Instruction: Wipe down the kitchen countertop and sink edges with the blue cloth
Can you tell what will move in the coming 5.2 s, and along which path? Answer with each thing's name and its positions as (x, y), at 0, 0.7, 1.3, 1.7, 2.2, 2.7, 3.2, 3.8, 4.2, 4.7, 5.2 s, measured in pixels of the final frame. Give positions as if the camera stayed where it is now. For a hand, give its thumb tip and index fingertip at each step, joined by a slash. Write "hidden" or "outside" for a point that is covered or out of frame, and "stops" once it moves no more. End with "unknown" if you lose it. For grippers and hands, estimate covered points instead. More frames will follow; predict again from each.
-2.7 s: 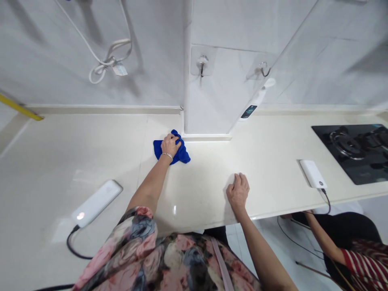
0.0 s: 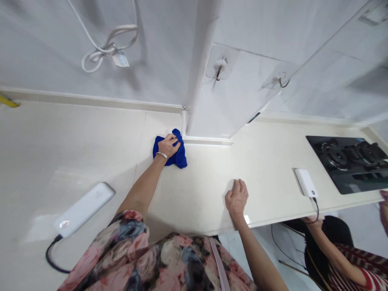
blue cloth: (171, 150) (170, 150) (162, 157) (168, 156) (179, 173) (164, 161) (169, 144) (169, 137) (168, 134) (167, 132) (131, 137)
left hand: (179, 141)/(178, 142) (177, 140)/(177, 141) (162, 148)/(161, 142) (178, 150)/(181, 142) (191, 168)/(194, 160) (171, 151)/(175, 145) (176, 137)/(180, 136) (178, 128)/(181, 124) (178, 126)/(180, 120) (176, 123)/(179, 116) (136, 125)/(133, 119)

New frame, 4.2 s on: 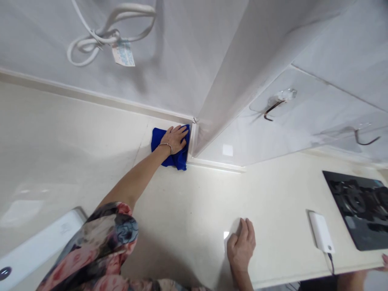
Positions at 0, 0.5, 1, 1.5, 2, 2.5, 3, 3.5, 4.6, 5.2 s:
blue cloth: (172, 146) (172, 145) (127, 145) (132, 168) (137, 166) (143, 143) (140, 148) (142, 185) (168, 177) (167, 144)
left hand: (185, 140)/(189, 132) (184, 136)/(188, 127) (137, 132)/(134, 123) (141, 158)/(142, 146) (148, 151)/(147, 138) (152, 129)/(150, 119) (148, 135)/(145, 126) (151, 172)/(149, 159) (177, 163)/(176, 151) (179, 133)/(178, 125)

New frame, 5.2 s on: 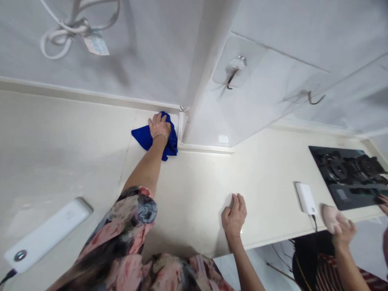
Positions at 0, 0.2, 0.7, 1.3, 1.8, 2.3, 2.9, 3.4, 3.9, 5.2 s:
blue cloth: (158, 136) (155, 140) (166, 184) (193, 218) (150, 173) (186, 179) (202, 212) (188, 200) (176, 177) (213, 172)
left hand: (167, 123)/(166, 116) (165, 129)/(164, 121) (179, 173)/(183, 162) (209, 210)/(217, 202) (162, 158)/(162, 149) (201, 169)/(203, 160) (219, 207)/(226, 198) (202, 188)/(209, 180) (189, 160)/(190, 153) (229, 165)/(234, 159)

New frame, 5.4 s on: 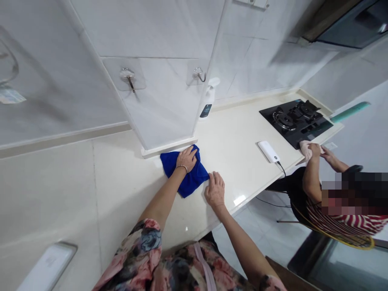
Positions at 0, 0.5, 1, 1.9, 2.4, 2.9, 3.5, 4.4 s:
blue cloth: (186, 169) (153, 190) (181, 215) (155, 208) (173, 191) (183, 183) (198, 197) (227, 153)
left hand: (194, 157)/(197, 150) (160, 172)/(160, 163) (192, 199)/(196, 188) (165, 190)/(162, 179) (187, 183)/(182, 171) unknown
right hand: (210, 187)/(210, 174) (210, 186)/(210, 174) (210, 185)/(210, 174) (211, 185)/(210, 173) (211, 185)/(210, 173) (178, 189)/(181, 174) (196, 205)/(196, 189) (222, 155)/(226, 146)

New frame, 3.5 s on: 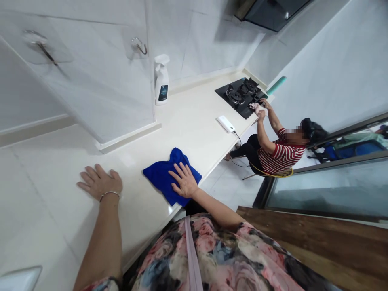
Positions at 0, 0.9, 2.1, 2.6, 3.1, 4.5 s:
blue cloth: (173, 177) (193, 134) (172, 155) (151, 184) (94, 204) outside
left hand: (113, 171)/(97, 166) (110, 173)/(95, 169) (155, 181)/(150, 173) outside outside outside
right hand: (172, 185)/(169, 171) (188, 137)/(190, 128) (168, 163)/(166, 152) (153, 196)/(143, 186) (95, 216)/(74, 213) outside

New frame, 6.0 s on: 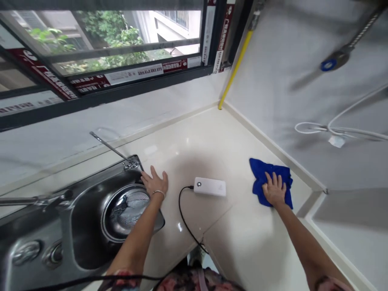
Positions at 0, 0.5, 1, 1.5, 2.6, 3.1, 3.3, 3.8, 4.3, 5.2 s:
blue cloth: (272, 183) (230, 141) (182, 147) (216, 149) (226, 128) (194, 129) (181, 134) (151, 151) (164, 157) (149, 154)
left hand: (162, 172)/(150, 167) (162, 172)/(149, 168) (162, 171)/(149, 167) (162, 170)/(148, 166) (160, 173)/(147, 168) (161, 174)/(149, 169) (161, 174)/(149, 169) (162, 174)/(150, 169) (162, 175)/(156, 169) (163, 175)/(157, 172)
right hand: (265, 183)/(266, 173) (223, 142)/(226, 134) (178, 154)/(174, 145) (212, 153)/(209, 146) (218, 127)/(221, 121) (184, 132)/(186, 124) (171, 138)/(172, 128) (149, 159)/(140, 152) (169, 162)/(156, 162) (144, 160)/(135, 158)

